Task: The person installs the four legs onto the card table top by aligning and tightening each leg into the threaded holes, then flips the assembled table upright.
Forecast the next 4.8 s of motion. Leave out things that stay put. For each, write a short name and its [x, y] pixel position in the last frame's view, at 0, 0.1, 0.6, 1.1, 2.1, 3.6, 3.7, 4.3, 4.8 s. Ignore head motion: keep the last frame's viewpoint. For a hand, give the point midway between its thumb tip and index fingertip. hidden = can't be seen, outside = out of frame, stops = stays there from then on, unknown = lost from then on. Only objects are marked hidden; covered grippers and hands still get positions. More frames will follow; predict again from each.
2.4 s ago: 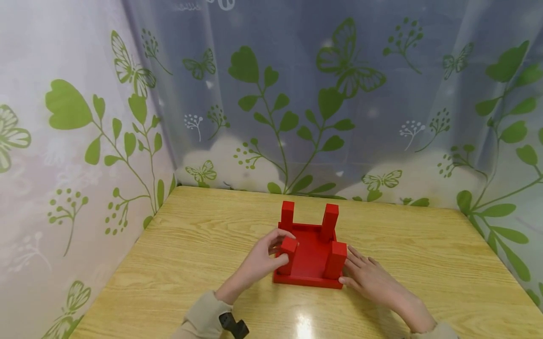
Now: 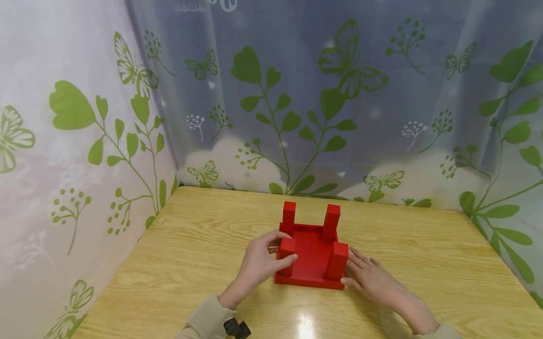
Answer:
red table leg: [287, 257] [287, 257] [287, 256] [287, 256] [287, 256] [287, 257] [287, 259] [287, 249] [293, 244]
red square table top with legs: [309, 255] [309, 255] [309, 255] [309, 255] [309, 255] [310, 256] [310, 256] [310, 250] [317, 244]
left hand: [294, 245] [294, 245] [295, 245] [287, 229] [273, 229] [281, 244] [282, 245] [281, 235] [283, 228]
right hand: [337, 264] [337, 264] [337, 264] [343, 250] [344, 233] [337, 252] [337, 252] [340, 248] [345, 239]

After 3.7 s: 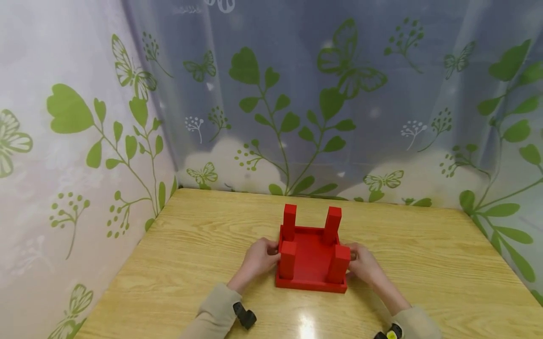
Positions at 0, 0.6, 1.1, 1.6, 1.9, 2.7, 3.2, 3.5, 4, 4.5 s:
red table leg: [288, 260] [287, 250] [293, 245] [280, 231] [276, 223] [280, 200] [290, 178] [296, 177] hidden hidden
red square table top with legs: [311, 257] [311, 251] [317, 245] [310, 238] [307, 237] [309, 234] [317, 222] [322, 224] [316, 229] [315, 236]
left hand: [282, 246] [281, 236] [283, 229] [275, 222] [274, 223] [277, 223] [282, 219] [283, 219] [281, 220] [282, 227]
right hand: [338, 253] [340, 249] [345, 240] [340, 230] [338, 231] [344, 228] [350, 224] [355, 220] [347, 223] [344, 231]

